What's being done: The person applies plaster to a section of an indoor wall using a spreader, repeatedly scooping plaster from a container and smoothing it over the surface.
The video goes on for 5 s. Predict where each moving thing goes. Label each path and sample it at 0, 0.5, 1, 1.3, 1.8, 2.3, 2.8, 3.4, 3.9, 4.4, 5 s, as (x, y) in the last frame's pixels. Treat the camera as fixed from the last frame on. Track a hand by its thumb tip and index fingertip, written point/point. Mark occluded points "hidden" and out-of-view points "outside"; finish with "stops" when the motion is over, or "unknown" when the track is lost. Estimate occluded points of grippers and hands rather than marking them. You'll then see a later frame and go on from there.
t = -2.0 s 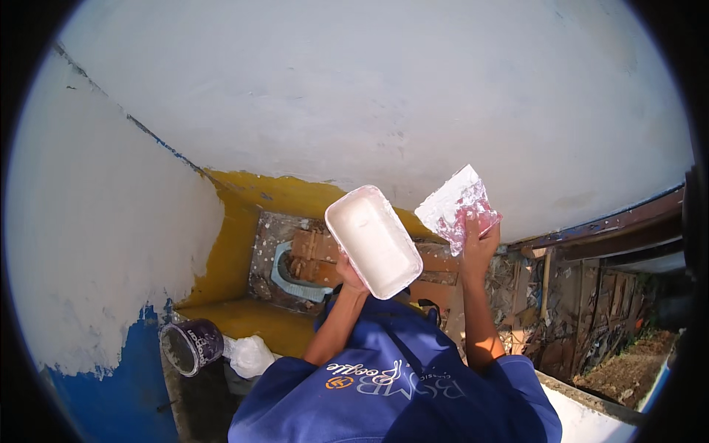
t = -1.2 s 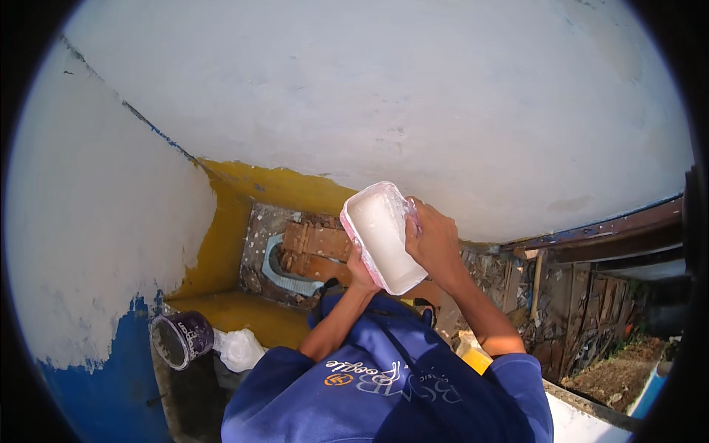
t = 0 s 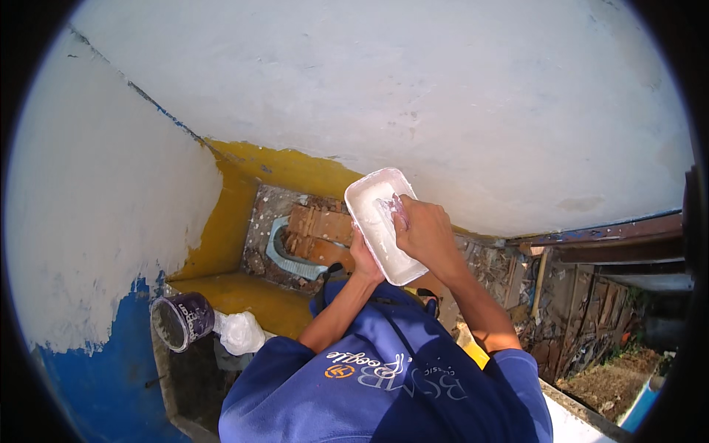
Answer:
rectangular plastic plaster tub: (382, 226) (380, 226) (376, 223) (376, 222) (373, 218) (364, 210) (359, 220) (365, 218) (365, 214) (364, 215) (361, 218)
red plaster spreader: (391, 212) (393, 215) (382, 200) (389, 207) (373, 208) (363, 220) (363, 211) (379, 193) (364, 203) (367, 208) (366, 198)
left hand: (352, 220)/(381, 202) (349, 219)/(378, 199) (345, 219)/(376, 201) (341, 217)/(372, 199) (340, 213)/(369, 195) (332, 213)/(366, 192) (340, 216)/(365, 194) (336, 211)/(363, 191) (339, 214)/(363, 197) (336, 211)/(364, 198) (333, 212)/(360, 191)
right hand: (398, 216)/(403, 213) (398, 215)/(400, 212) (387, 215)/(382, 201) (392, 216)/(386, 204) (377, 213)/(376, 205) (373, 223)/(377, 220) (373, 218)/(380, 219) (379, 205)/(386, 205) (373, 213)/(374, 209) (371, 218)/(375, 215) (369, 204)/(377, 206)

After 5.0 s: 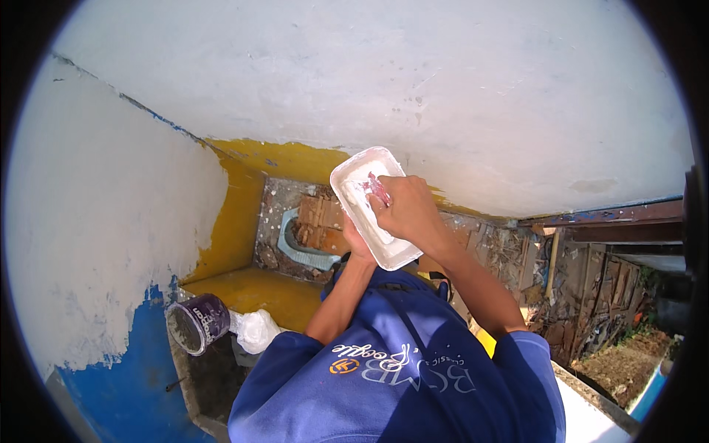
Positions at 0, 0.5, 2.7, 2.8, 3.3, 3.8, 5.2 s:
rectangular plastic plaster tub: (371, 210) (372, 213) (446, 194) (439, 192) (424, 193) (403, 199) (417, 209)
red plaster spreader: (374, 190) (385, 187) hidden hidden hidden (655, 100) hidden
left hand: (341, 205)/(368, 182) (341, 207)/(365, 183) (420, 180)/(446, 170) (414, 179)/(440, 168) (396, 181)/(425, 167) (379, 192)/(402, 177) (394, 200)/(417, 188)

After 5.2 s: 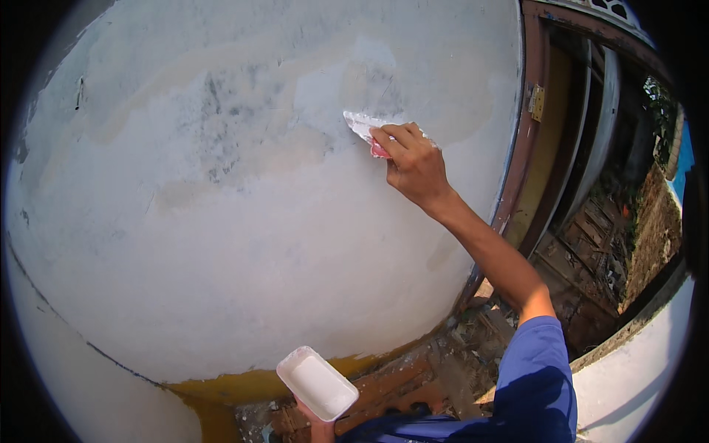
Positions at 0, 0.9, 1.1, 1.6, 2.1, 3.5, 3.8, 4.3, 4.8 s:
red plaster spreader: (374, 132) (440, 81) (343, 177) (357, 109) (354, 150) (400, 61) (376, 183) (396, 184) (384, 177)
right hand: (395, 145)/(382, 128) (436, 104)/(435, 90) (365, 180)/(351, 165) (376, 120)/(364, 104) (371, 168)/(356, 142) (420, 88)/(404, 69) (396, 189)/(377, 176) (416, 186)/(395, 172) (404, 187)/(384, 170)

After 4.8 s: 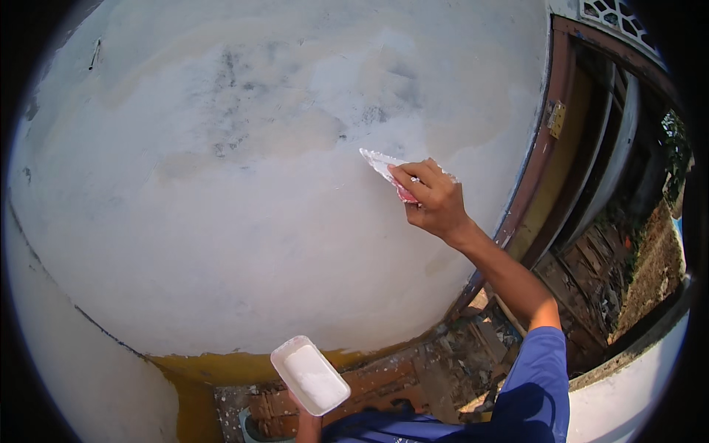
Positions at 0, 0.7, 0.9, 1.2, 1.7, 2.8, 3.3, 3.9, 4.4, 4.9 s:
red plaster spreader: (393, 173) (392, 138) (377, 187) (402, 123) (450, 55) (347, 178) (388, 87) (407, 138) (386, 119) (309, 361)
right hand: (413, 186)/(394, 165) (404, 162)/(386, 141) (402, 194)/(380, 178) (409, 155)/(402, 127) (452, 80)/(443, 59) (369, 195)/(351, 173) (404, 116)/(387, 91) (415, 164)/(403, 138) (414, 149)/(401, 124) (312, 366)/(313, 353)

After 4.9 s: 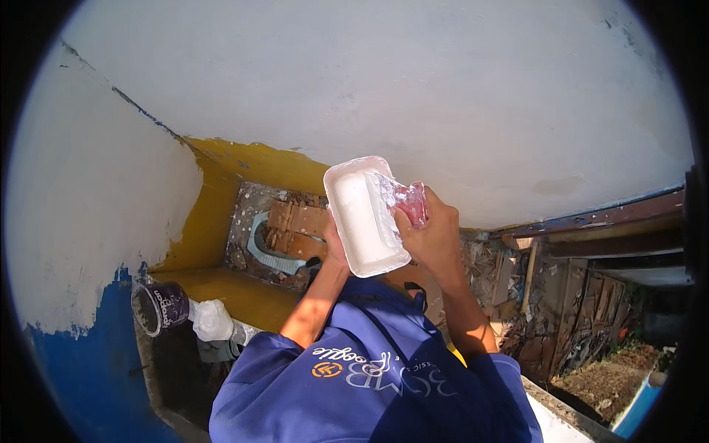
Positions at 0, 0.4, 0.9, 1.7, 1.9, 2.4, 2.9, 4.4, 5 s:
rectangular plastic plaster tub: (364, 217) (340, 232) (337, 229) (373, 207) (382, 202) (397, 189) (398, 193) (354, 205) (333, 215)
red plaster spreader: (399, 204) (342, 216) (338, 217) (417, 206) (425, 207) (439, 201) (602, 119) outside hidden
left hand: (328, 204)/(361, 192) (309, 224)/(337, 208) (306, 220)/(334, 204) (340, 192)/(372, 185) (353, 185)/(383, 181) (373, 171)/(405, 169) (371, 178)/(403, 176) (328, 196)/(357, 186) (302, 213)/(344, 194)
right hand: (400, 212)/(407, 197) (342, 227)/(352, 212) (335, 229)/(345, 218) (415, 207)/(414, 199) (427, 207)/(426, 198) (446, 197)/(443, 190) (612, 131)/(606, 121) (577, 33)/(587, 4) unknown

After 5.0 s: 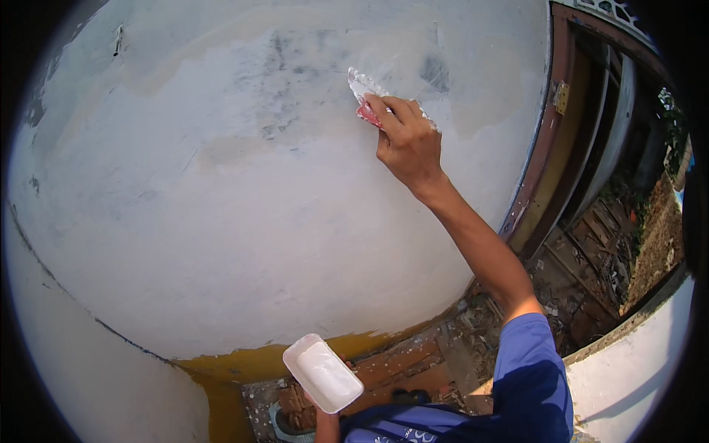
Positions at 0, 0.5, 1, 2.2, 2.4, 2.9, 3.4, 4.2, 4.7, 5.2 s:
rectangular plastic plaster tub: (323, 373) (322, 374) (331, 361) (338, 364) (340, 364) (342, 361) (337, 368) (329, 370) (333, 370) (336, 366)
red plaster spreader: (371, 97) (438, 47) outside (451, 63) (430, 159) (393, 125) (400, 28) (397, 173) (451, 94) (426, 108)
left hand: (300, 383)/(322, 355) (297, 378)/(321, 354) (310, 371)/(334, 345) (318, 370)/(341, 348) (319, 370)/(342, 347) (320, 374)/(344, 343) (319, 371)/(338, 351) (309, 380)/(333, 354) (311, 377)/(336, 352) (315, 370)/(341, 347)
right hand: (388, 123)/(373, 98) (457, 70)/(442, 50) (459, 8)/outside (466, 93)/(452, 67) (448, 169)/(432, 152) (408, 147)/(392, 125) (426, 52)/(406, 35) (419, 177)/(399, 166) (467, 106)/(454, 88) (432, 135)/(422, 110)

